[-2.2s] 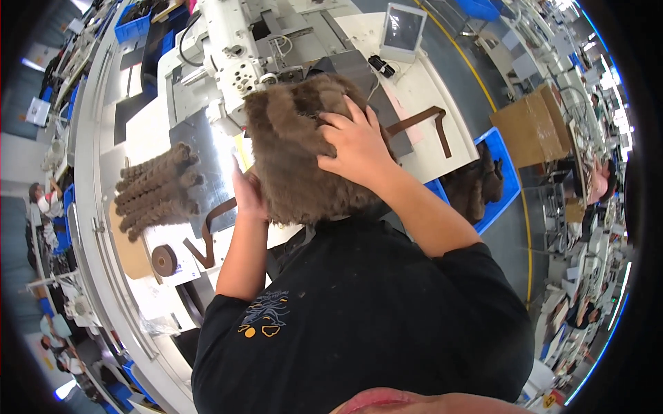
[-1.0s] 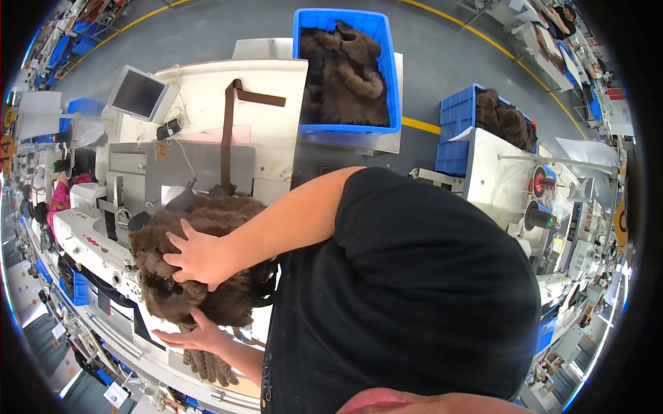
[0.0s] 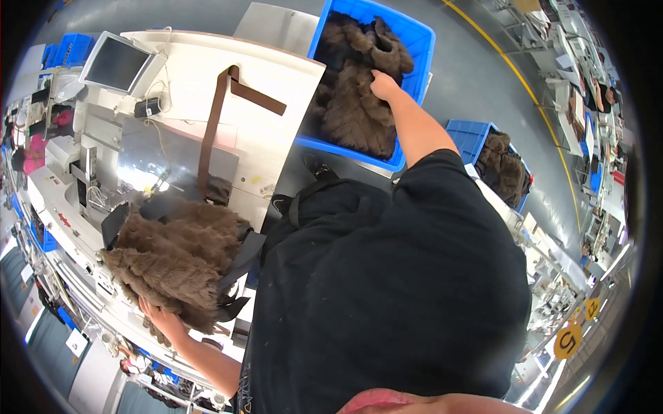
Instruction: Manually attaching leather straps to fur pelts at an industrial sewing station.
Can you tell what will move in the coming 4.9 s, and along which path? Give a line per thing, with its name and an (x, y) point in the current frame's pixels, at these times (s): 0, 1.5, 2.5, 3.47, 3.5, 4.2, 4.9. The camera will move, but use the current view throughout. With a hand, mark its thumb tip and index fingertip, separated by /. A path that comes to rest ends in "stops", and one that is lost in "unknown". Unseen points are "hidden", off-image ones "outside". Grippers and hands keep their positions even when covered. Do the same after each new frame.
stack of brown fur pelts: (176, 259) (169, 270) (179, 289) (182, 288) (181, 289) (180, 287) (181, 307)
single brown fur pelt: (357, 109) (307, 153) (158, 317) (172, 315) (171, 316) (169, 314) (164, 324)
brown leather strap: (212, 124) (212, 124) (212, 124) (202, 264) (204, 266) (187, 294) (152, 190)
left hand: (156, 297)/(145, 287) (162, 283)/(152, 273) (168, 284)/(141, 264) (184, 295)/(188, 290) (187, 294)/(194, 289) (171, 342)/(168, 333) (154, 293)/(144, 281)
right hand: (375, 81)/(373, 70) (361, 128)/(360, 90) (220, 332)/(226, 324) (162, 273)/(141, 267) (163, 274)/(141, 267) (158, 273)/(139, 265) (160, 291)/(132, 288)

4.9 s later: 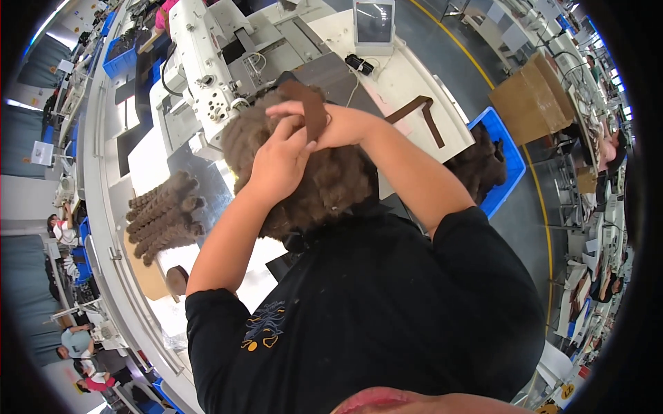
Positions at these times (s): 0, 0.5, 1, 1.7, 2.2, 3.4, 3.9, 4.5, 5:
stack of brown fur pelts: (311, 181) (322, 164) (325, 163) (320, 176) (315, 168) (320, 175) (314, 167) stops
single brown fur pelt: (295, 171) (308, 145) (312, 144) (311, 164) (303, 154) (309, 166) (303, 156) stops
brown leather strap: (311, 109) (346, 104) (375, 137) (347, 104) (311, 105) (256, 125) (283, 111) (297, 125) (288, 146)
left hand: (313, 143)/(317, 127) (325, 132)/(311, 137) (324, 110)/(313, 127) (347, 120)/(339, 121) (333, 107)/(321, 118) (338, 109)/(322, 129) (327, 102)/(313, 134) (343, 125)/(331, 134) (341, 134)/(332, 134)
right hand: (306, 152)/(274, 124) (373, 69)/(366, 72) (393, 138)/(392, 132) (314, 89)/(326, 101) (349, 115)/(335, 107) (245, 94)/(205, 98) (364, 122)/(364, 120) (338, 146)/(329, 135) (339, 133)/(330, 135)

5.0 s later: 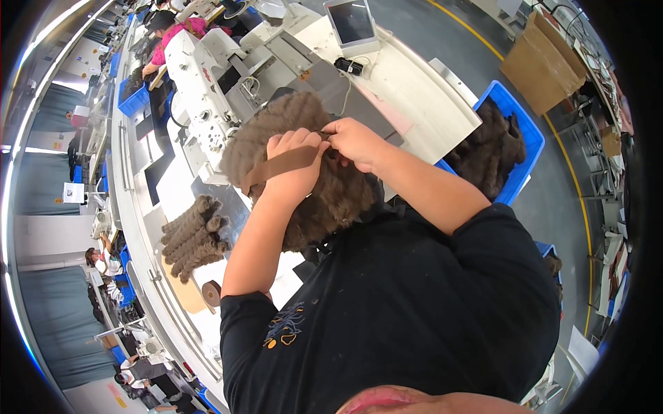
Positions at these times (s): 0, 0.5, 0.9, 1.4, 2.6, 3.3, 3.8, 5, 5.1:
brown leather strap: (285, 162) (283, 164) (281, 159) (259, 169) (303, 146) (300, 141) (291, 145) (271, 157) (283, 158)
left hand: (324, 145)/(317, 146) (320, 148)/(314, 149) (313, 146)/(309, 148) (281, 153)/(286, 151) (307, 149)/(313, 148) (310, 146)/(313, 143) (313, 143)/(314, 145) (325, 148)/(327, 157) (320, 149)/(322, 156)
right hand: (326, 143)/(318, 146) (325, 115)/(323, 130) (347, 108)/(335, 109) (356, 138)/(363, 139) (375, 133)/(386, 133) (370, 117)/(376, 105) (353, 99)/(346, 113) (216, 158)/(233, 148) (241, 121)/(258, 125)

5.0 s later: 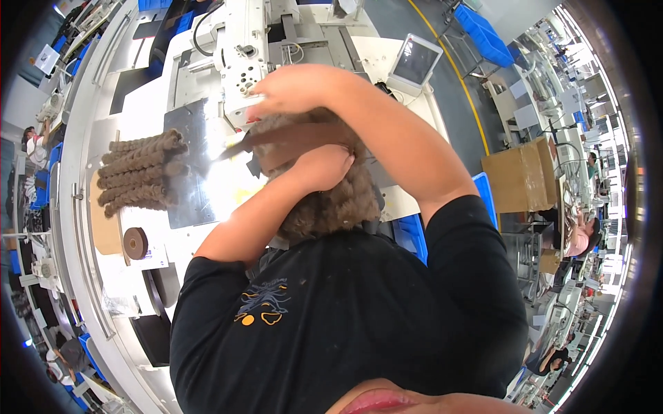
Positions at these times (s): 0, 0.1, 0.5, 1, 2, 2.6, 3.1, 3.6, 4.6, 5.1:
brown leather strap: (300, 137) (302, 142) (309, 137) (304, 125) (297, 116) (306, 130) (322, 135) (310, 122) (297, 137) (296, 145)
left hand: (353, 157)/(344, 165) (348, 155)/(339, 162) (346, 154)/(337, 157) (336, 146)/(325, 154) (327, 137)/(326, 153) (340, 141)/(327, 156) (321, 121)/(324, 132) (337, 169)/(334, 162) (313, 167)/(308, 173) (301, 174)/(290, 178)
right hand: (250, 103)/(267, 103) (295, 84)/(303, 97) (339, 111)/(344, 120) (366, 148)/(368, 122) (328, 162)/(329, 150) (339, 169)/(335, 172) (342, 152)/(338, 159) (343, 153)/(346, 158) (345, 159)/(359, 165) (347, 160)/(358, 164)

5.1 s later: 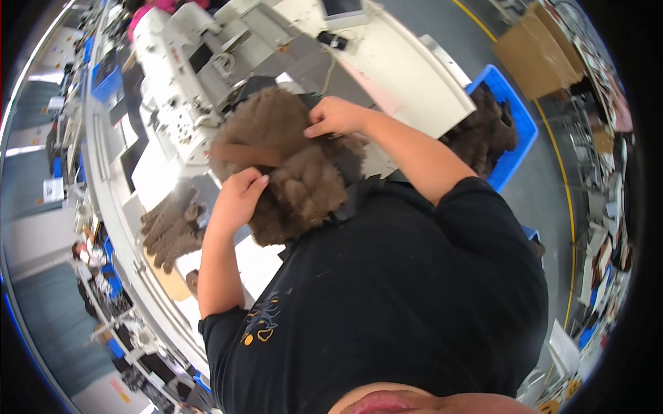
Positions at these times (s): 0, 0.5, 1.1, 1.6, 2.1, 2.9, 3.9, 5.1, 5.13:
stack of brown fur pelts: (290, 168) (272, 162) (271, 189) (266, 193) (364, 87) (390, 46) (382, 58) stops
single brown fur pelt: (278, 166) (263, 156) (235, 199) (217, 208) (315, 99) hidden hidden hidden hidden
brown leather strap: (249, 155) (244, 149) (285, 168) (261, 190) (376, 72) (372, 24) hidden hidden hidden
roll of brown strap: (194, 282) (194, 282) (194, 282) (194, 282) (194, 282) (194, 282) (185, 284) (179, 309) (178, 312)
left hand: (264, 179)/(258, 187) (242, 170)/(241, 181) (212, 217)/(216, 222) (219, 224)/(223, 213) (310, 95)/(322, 98) (323, 146)/(322, 150) (207, 276)/(199, 278) (190, 314)/(186, 308) (188, 317)/(183, 312)
right hand: (308, 137)/(325, 132) (295, 134)/(307, 129) (313, 141)/(318, 146) (291, 159)/(284, 169) (416, 60)/(402, 69) (441, 29)/(438, 26) (272, 192)/(273, 185) (538, 60)/(549, 65) (545, 63)/(555, 67)

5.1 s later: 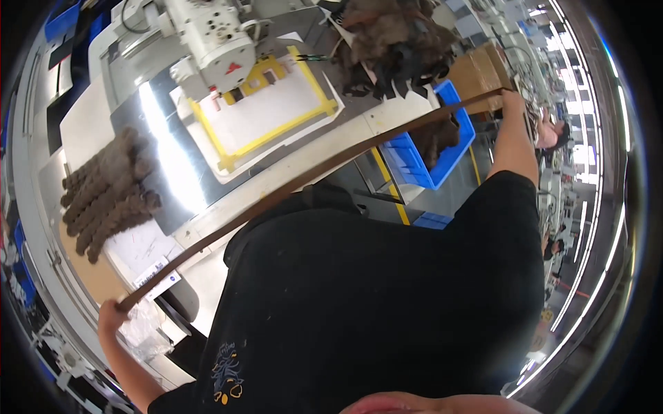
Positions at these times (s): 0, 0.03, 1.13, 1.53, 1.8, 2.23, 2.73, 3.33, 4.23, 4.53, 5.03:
roll of brown strap: (116, 310) (114, 316) (123, 275) (146, 255) (144, 268) (115, 319) (133, 267) (209, 227) (243, 161) (245, 160) (235, 160)
small thread snips: (311, 58) (311, 58) (311, 58) (311, 58) (311, 58) (311, 58) (311, 58) (307, 67) (251, 140) (253, 123) (254, 125)
left hand: (127, 318)/(119, 310) (123, 323)/(115, 316) (136, 299)/(124, 290) (144, 286)/(136, 270) (147, 295)/(140, 277) (125, 331)/(115, 322) (143, 266)/(142, 269) (199, 221)/(204, 215) (236, 170)/(236, 163) (242, 174)/(231, 163) (243, 174)/(237, 150)
right hand: (499, 86)/(504, 91) (503, 89)/(508, 93) (439, 85)/(441, 88) (295, 168)/(289, 157) (271, 182)/(261, 176) (278, 172)/(279, 170) (348, 98)/(346, 93) (312, 72)/(311, 69) (242, 148)/(249, 158) (244, 146)/(251, 144) (247, 133)/(257, 143)

